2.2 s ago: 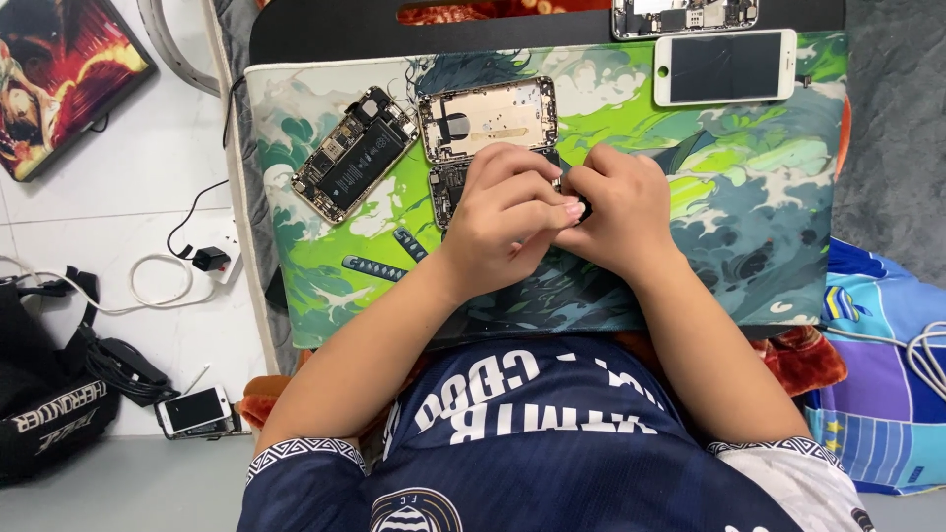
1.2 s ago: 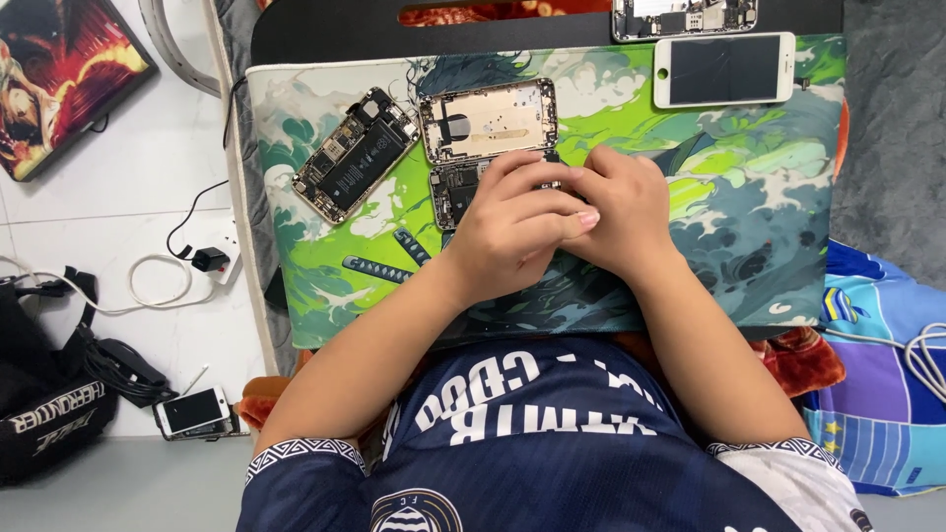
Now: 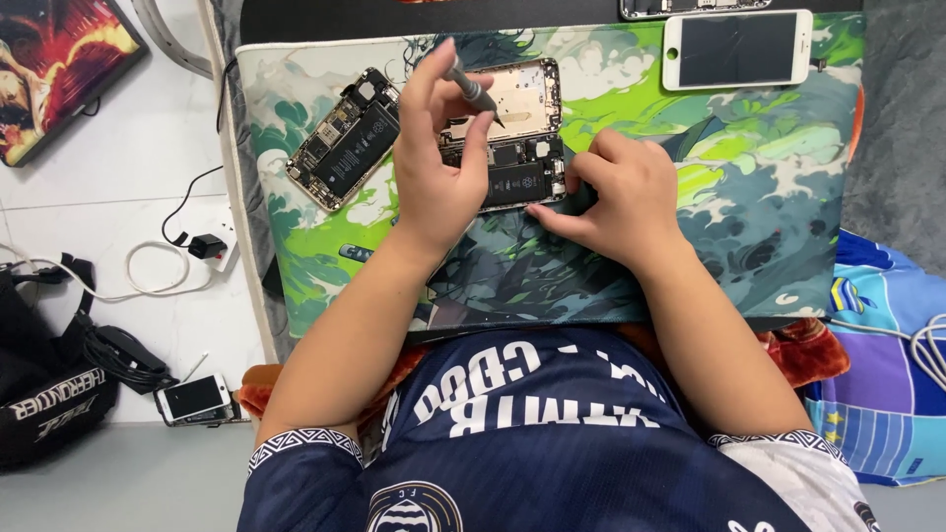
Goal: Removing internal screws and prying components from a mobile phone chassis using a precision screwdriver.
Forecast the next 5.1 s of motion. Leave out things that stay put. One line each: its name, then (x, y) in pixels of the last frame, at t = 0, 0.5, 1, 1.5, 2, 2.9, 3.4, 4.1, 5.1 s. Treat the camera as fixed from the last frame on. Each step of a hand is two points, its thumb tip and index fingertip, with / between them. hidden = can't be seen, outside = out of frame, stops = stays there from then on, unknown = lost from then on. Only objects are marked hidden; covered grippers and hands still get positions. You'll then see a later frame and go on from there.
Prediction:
gray precision screwdriver: (471, 90) (562, 174) (568, 182) (567, 190) (489, 99) (483, 76) (544, 138) (559, 161) (565, 165)
left hand: (487, 113)/(451, 55) (570, 191)/(582, 144) (562, 191)/(580, 155) (546, 177)/(575, 184) (499, 119)/(476, 68) (496, 99)/(470, 48) (556, 164)/(534, 101) (564, 172)/(570, 136) (567, 174)/(578, 139)
right hand: (529, 205)/(578, 191) (544, 201)/(580, 194) (545, 199)/(580, 196) (553, 192)/(585, 189) (529, 205)/(578, 191) (533, 199)/(579, 191) (563, 167)/(562, 157) (563, 168)/(568, 168) (561, 175)/(567, 175)

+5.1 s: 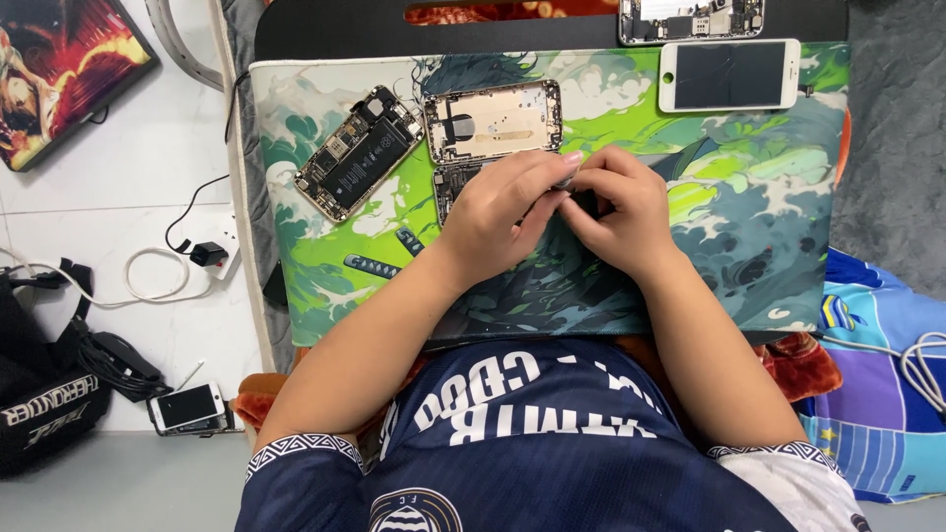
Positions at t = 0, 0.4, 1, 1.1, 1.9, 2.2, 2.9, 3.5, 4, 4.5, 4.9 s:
gray precision screwdriver: (566, 182) (513, 132) (512, 126) (514, 125) (528, 150) hidden hidden hidden hidden (485, 103) (483, 102)
left hand: (568, 190)/(579, 158) (524, 153)/(503, 105) (520, 145)/(512, 98) (519, 147)/(514, 101) (540, 150)/(534, 135) (528, 152)/(535, 152) (549, 158)/(529, 168) (528, 144)/(537, 149) (523, 144)/(540, 150) (496, 128)/(468, 67) (491, 126)/(475, 70)
right hand: (562, 191)/(567, 191) (543, 214)/(569, 178) (540, 215)/(575, 195) (540, 215)/(575, 195) (540, 214)/(576, 194) (538, 214)/(574, 194) (538, 215)/(574, 195) (539, 214)/(574, 194) (539, 214)/(574, 196) (539, 215)/(574, 195) (546, 204)/(575, 195)

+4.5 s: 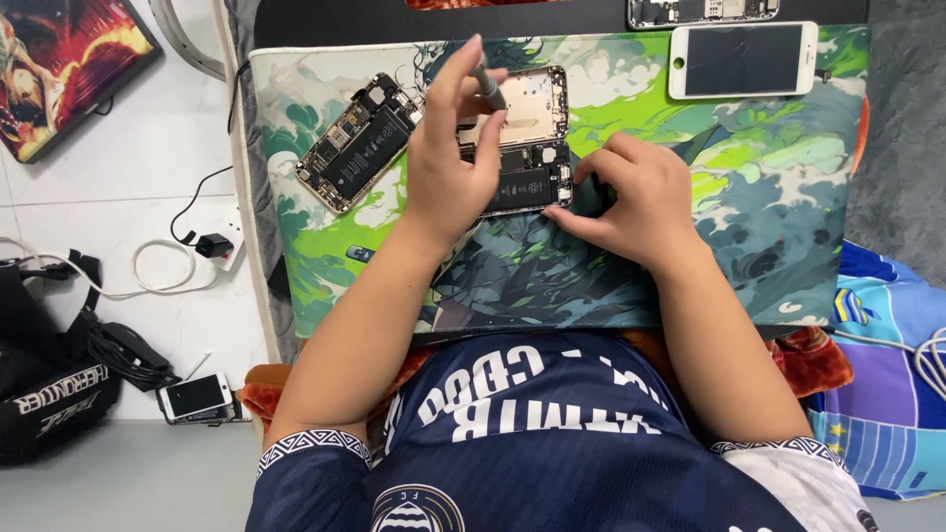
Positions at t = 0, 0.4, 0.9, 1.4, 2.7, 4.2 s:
gray precision screwdriver: (489, 89) (487, 88) (520, 118) (556, 147) (557, 149) (543, 148)
left hand: (501, 115)/(471, 51) (495, 113)/(479, 54) (538, 145)/(507, 88) (567, 170)/(553, 115) (573, 168)/(563, 116) (549, 159)/(561, 117)
right hand: (544, 205)/(580, 185) (551, 194)/(581, 185) (556, 180)/(566, 163) (568, 171)/(570, 168) (566, 180)/(573, 159) (554, 210)/(578, 180)

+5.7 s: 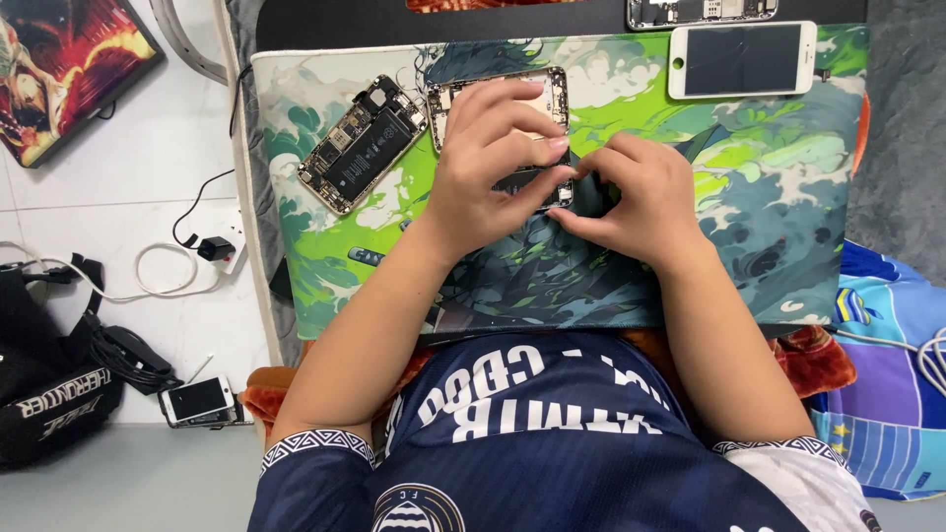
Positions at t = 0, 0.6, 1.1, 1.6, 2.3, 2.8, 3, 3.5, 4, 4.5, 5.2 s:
gray precision screwdriver: (563, 157) (554, 141) (548, 130) (486, 76) (533, 126) (559, 150) (560, 150) (536, 131) (464, 92) (490, 110) (502, 139)
left hand: (570, 164)/(557, 156) (563, 149)/(548, 166) (546, 147)/(558, 103) (498, 100)/(467, 45) (547, 145)/(512, 104) (573, 168)/(548, 121) (572, 167)/(550, 121) (552, 154)/(522, 104) (482, 107)/(426, 53) (500, 128)/(490, 81) (514, 134)/(502, 139)
right hand: (549, 204)/(582, 180) (548, 205)/(581, 183) (547, 205)/(580, 183) (549, 203)/(577, 180) (566, 173)/(577, 163) (576, 165)/(583, 160) (576, 165)/(582, 162) (567, 182)/(579, 156) (551, 204)/(573, 178) (550, 206)/(591, 204) (549, 206)/(589, 206)

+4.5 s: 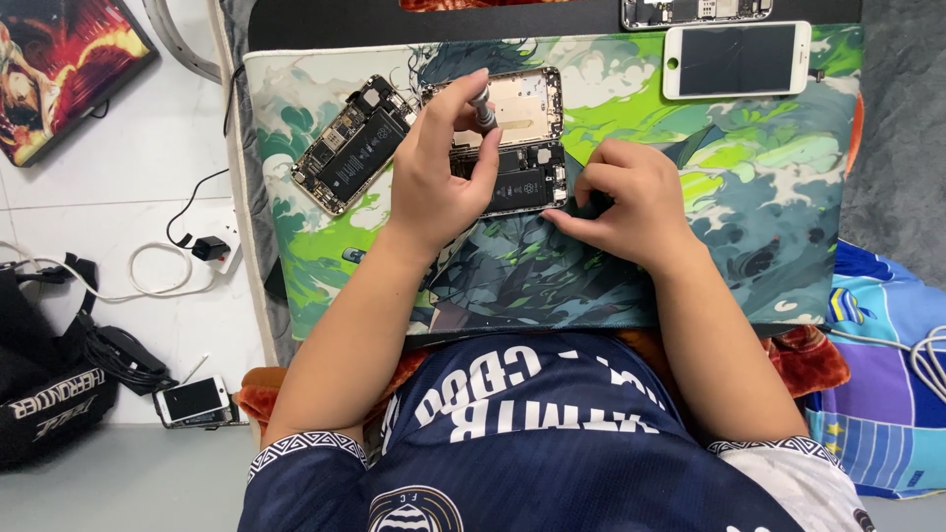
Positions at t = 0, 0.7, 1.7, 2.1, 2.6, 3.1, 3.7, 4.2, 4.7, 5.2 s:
gray precision screwdriver: (483, 111) (494, 141) hidden hidden (475, 100) (482, 98) (511, 122) (532, 140) stops
left hand: (494, 129)/(483, 82) (507, 135)/(495, 141) (528, 153)/(507, 145) (516, 137)/(501, 147) (486, 120)/(464, 60) (491, 119)/(475, 70) (527, 144)/(499, 91) (546, 162)/(517, 107) stops
right hand: (545, 207)/(585, 205) (543, 206)/(583, 206) (540, 206)/(580, 206) (541, 205)/(581, 207) (542, 207)/(580, 205) (541, 206)/(581, 206) (555, 174)/(562, 162) (559, 175)/(562, 175) stops

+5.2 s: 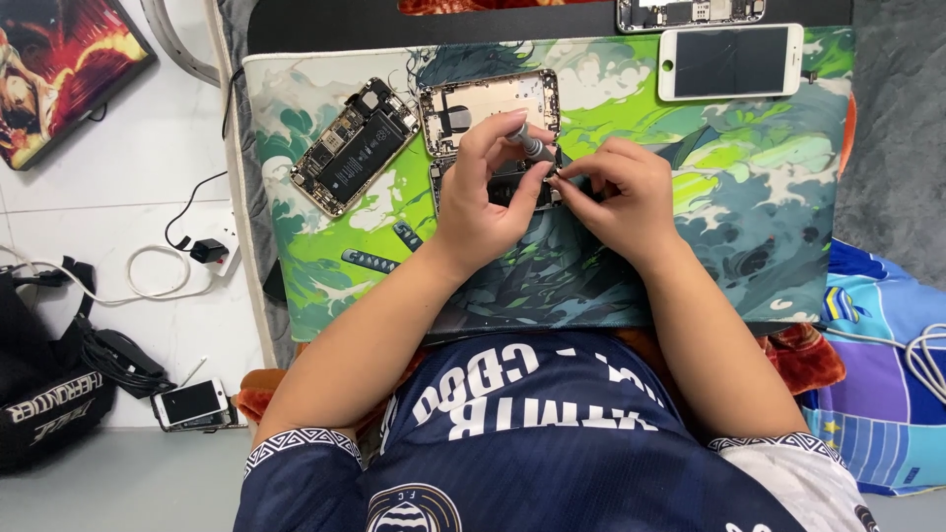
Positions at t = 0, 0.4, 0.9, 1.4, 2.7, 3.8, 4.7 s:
gray precision screwdriver: (531, 146) (532, 148) (532, 148) (533, 149) (556, 158) hidden (568, 153)
left hand: (545, 163)/(519, 112) (544, 166)/(517, 115) (544, 166)/(517, 115) (545, 164)/(518, 116) (562, 175)/(565, 130) (596, 189)/(592, 197) (571, 170)/(586, 119)
right hand: (559, 175)/(563, 174) (557, 175)/(566, 173) (558, 177)/(564, 174) (558, 177)/(564, 174) (554, 209)/(573, 177) (579, 194)/(581, 181) (554, 205)/(584, 178)

